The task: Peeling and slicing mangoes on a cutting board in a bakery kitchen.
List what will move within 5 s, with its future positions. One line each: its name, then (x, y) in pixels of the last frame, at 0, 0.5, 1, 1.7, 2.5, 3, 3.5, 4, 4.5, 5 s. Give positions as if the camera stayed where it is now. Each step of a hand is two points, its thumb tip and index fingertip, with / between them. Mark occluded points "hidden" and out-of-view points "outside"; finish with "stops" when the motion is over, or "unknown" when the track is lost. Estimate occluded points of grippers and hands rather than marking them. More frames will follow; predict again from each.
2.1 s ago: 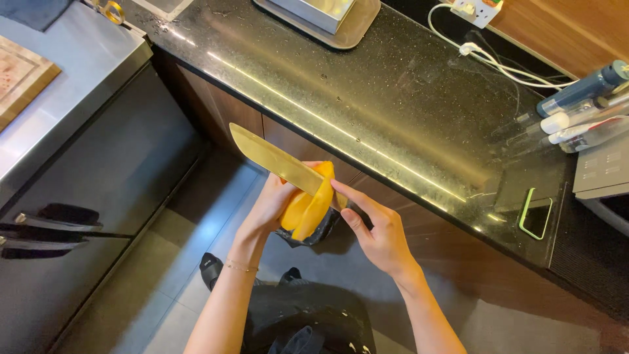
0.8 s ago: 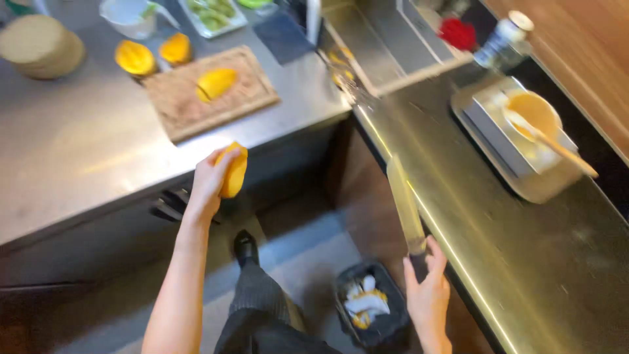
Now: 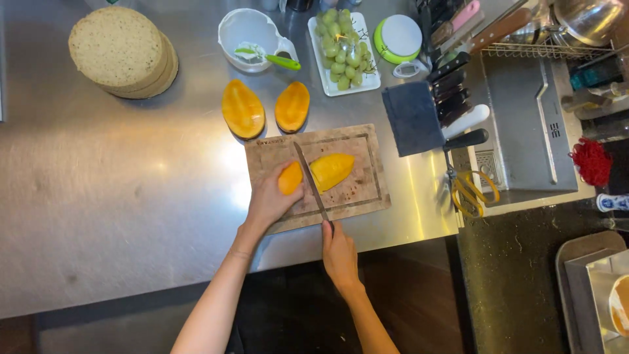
large kitchen knife: (314, 191) (329, 187) (322, 192) (315, 192) (312, 191) (308, 185) (303, 191) (302, 192) (296, 192) (297, 197)
peeled mango half: (290, 178) (309, 179) (306, 174) (298, 176) stops
left hand: (300, 184)/(288, 161) (312, 191)/(307, 166) (302, 193)/(305, 169) (299, 196)/(298, 172) (296, 195)/(296, 173) (293, 195)/(293, 174) (291, 196)/(292, 176) (286, 199)/(289, 177) (284, 198)/(283, 181) (283, 199)/(284, 182)
right hand: (326, 223)/(329, 224) (345, 220)/(348, 220) (344, 230)/(348, 233) (331, 227)/(341, 234) (329, 228)/(338, 234) (324, 217)/(331, 217) (317, 222)/(326, 229) (318, 229)/(327, 235) (312, 228)/(323, 235) (312, 231)/(322, 237)

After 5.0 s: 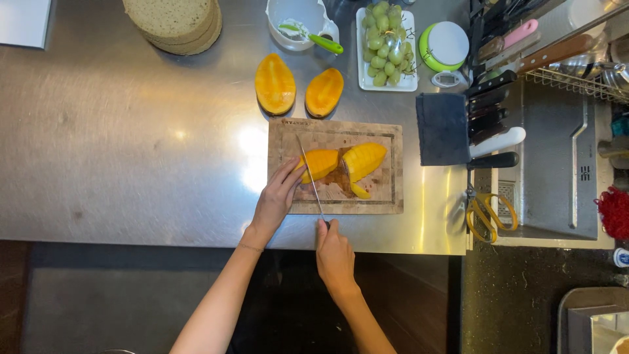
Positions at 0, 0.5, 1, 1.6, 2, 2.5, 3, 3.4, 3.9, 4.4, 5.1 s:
large kitchen knife: (313, 185) (309, 186) (356, 179) (412, 174) (410, 161) (385, 213) outside outside outside outside outside
peeled mango half: (317, 164) (318, 164) (323, 168) (382, 190) (383, 196) (383, 196) (383, 196) hidden hidden hidden hidden
mango half with yellow skin: (324, 92) (324, 92) (324, 92) (324, 92) (343, 87) (411, 172) outside outside outside outside outside
left hand: (298, 183)/(303, 166) (293, 184)/(300, 166) (312, 156)/(314, 147) (363, 146)/(350, 130) (347, 108)/(341, 64) (401, 133)/(433, 138) (492, 342)/(517, 346) outside outside outside outside
right hand: (320, 222)/(329, 230) (317, 223)/(326, 232) (360, 224)/(346, 233) (417, 214)/(396, 220) (419, 213)/(417, 195) (416, 278)/(451, 236) outside outside outside outside outside

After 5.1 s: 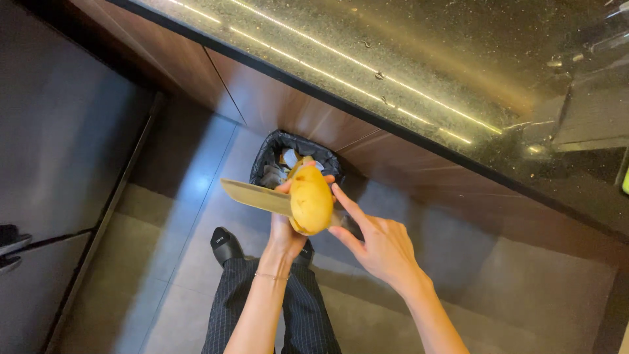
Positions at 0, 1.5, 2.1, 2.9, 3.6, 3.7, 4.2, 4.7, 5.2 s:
large kitchen knife: (279, 203) (286, 195) (341, 201) (294, 214) (294, 199) (298, 193) (313, 194) (331, 191) (347, 191)
mango half with yellow skin: (311, 201) (315, 205) (315, 201) (330, 226) (327, 236) (329, 238) (302, 225) (315, 232) (329, 247)
flat mango pit slice: hidden hidden hidden hidden hidden hidden hidden (290, 237) (244, 208)
left hand: (289, 179)/(312, 162) (292, 181)/(323, 164) (293, 176)/(325, 163) (317, 257)/(353, 225) (338, 263)/(356, 245) (338, 254)/(351, 238) (316, 237)/(293, 227) (306, 244)/(285, 226) (212, 197)/(252, 186)
right hand: (332, 232)/(337, 186) (352, 226)/(354, 183) (360, 219)/(361, 179) (370, 233)/(380, 190) (364, 228)/(370, 185) (354, 227)/(353, 189) (323, 236)/(311, 226) (332, 227)/(321, 233) (353, 239)/(337, 240)

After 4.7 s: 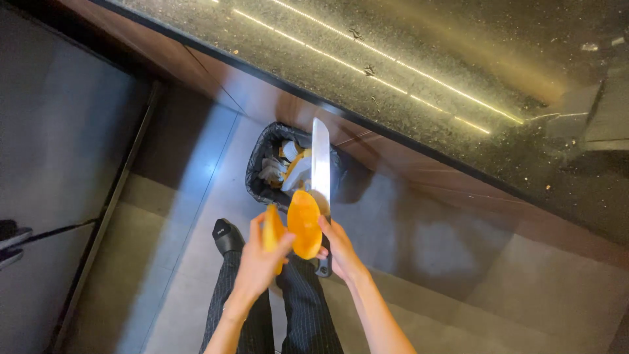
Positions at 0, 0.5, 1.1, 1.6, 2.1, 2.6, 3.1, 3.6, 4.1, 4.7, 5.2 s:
large kitchen knife: (321, 182) (339, 181) (181, 57) (200, 40) (295, 134) (322, 144) (329, 148) (325, 134) (350, 116) (337, 98) (326, 138)
mango half with yellow skin: (305, 224) (321, 238) (187, 141) (191, 131) (339, 117) (351, 118) (358, 127) (362, 146) (379, 171) (344, 177) (273, 170)
flat mango pit slice: (272, 232) (218, 204) outside outside hidden hidden hidden hidden hidden hidden hidden
left hand: (293, 238)/(274, 218) (194, 190)/(236, 179) outside (107, 103)/(149, 94) (317, 81)/(338, 93) (334, 82)/(345, 95) (348, 90)/(355, 93) (358, 95)/(372, 87) (368, 104)/(413, 97) (319, 123)/(365, 129) (254, 142)/(274, 148)
right hand: (322, 219)/(312, 225) (346, 231)/(330, 232) (208, 118)/(179, 125) (219, 109)/(205, 111) (359, 180)/(382, 127) (374, 186)/(384, 145) (390, 197)/(396, 148) (397, 189)/(402, 137) (428, 182)/(430, 120) (402, 159)/(392, 128) (350, 168)/(333, 149)

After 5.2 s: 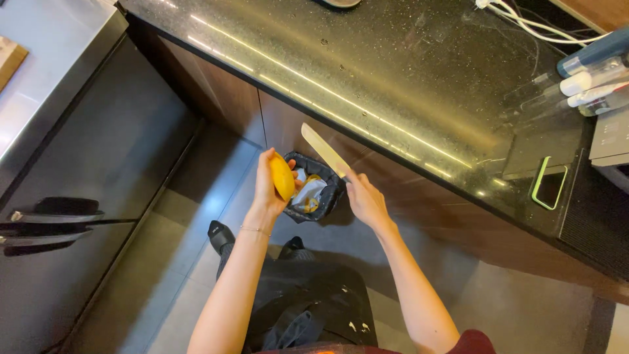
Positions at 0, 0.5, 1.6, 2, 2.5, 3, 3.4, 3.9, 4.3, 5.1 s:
large kitchen knife: (331, 158) (272, 172) (283, 153) (288, 138) (307, 122) (344, 132) (275, 169) (276, 172) (279, 168) (282, 159)
mango half with yellow skin: (282, 177) (303, 158) (313, 144) (321, 159) (328, 180) (290, 163) (299, 164) (303, 159) (309, 154) (317, 158)
left hand: (271, 150)/(286, 159) (286, 134)/(307, 146) (292, 124)/(315, 113) (305, 131)/(333, 120) (324, 149)/(348, 157) (280, 140)/(297, 143) (287, 145)/(302, 149) (290, 138)/(303, 139) (294, 129)/(318, 131) (304, 128)/(334, 131)
right hand: (347, 186)/(335, 169) (311, 206)/(312, 172) (333, 193)/(330, 156) (343, 180)/(340, 142) (358, 167)/(355, 130) (363, 170)/(354, 150) (320, 198)/(323, 167) (319, 204)/(315, 172) (324, 204)/(321, 169) (334, 195)/(330, 159)

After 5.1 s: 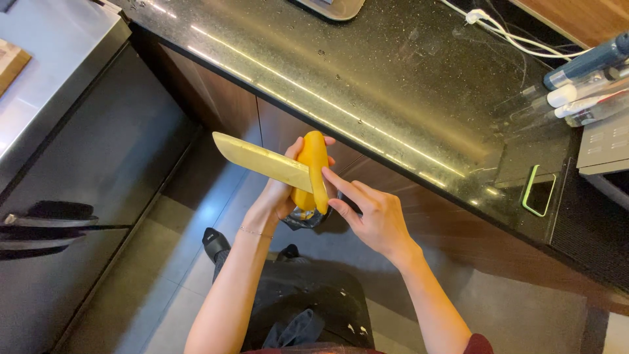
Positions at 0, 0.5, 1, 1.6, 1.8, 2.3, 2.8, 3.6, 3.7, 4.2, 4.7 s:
large kitchen knife: (278, 168) (292, 149) (300, 154) (331, 153) (342, 154) (270, 190) (270, 184) (276, 167) (277, 166) (286, 153) (298, 146)
mango half with yellow skin: (312, 167) (317, 186) (315, 197) (288, 178) (289, 169) (295, 163) (296, 159) (306, 165) (307, 167) (310, 183) (312, 191)
left hand: (300, 138)/(328, 141) (316, 153)/(342, 155) (320, 173)/(332, 179) (279, 148)/(306, 152) (274, 146)/(300, 146) (279, 145)/(303, 139) (283, 136)/(310, 144) (292, 138)/(313, 130) (293, 138)/(315, 131) (303, 149)/(321, 138) (310, 152)/(336, 146)
right hand: (329, 204)/(325, 168) (341, 190)/(339, 154) (349, 193)/(345, 165) (353, 191)/(346, 180) (351, 190)/(358, 177) (308, 219)/(309, 183) (316, 214)/(313, 178) (329, 202)/(323, 166) (329, 202)/(324, 165) (335, 192)/(330, 154) (343, 187)/(338, 157)

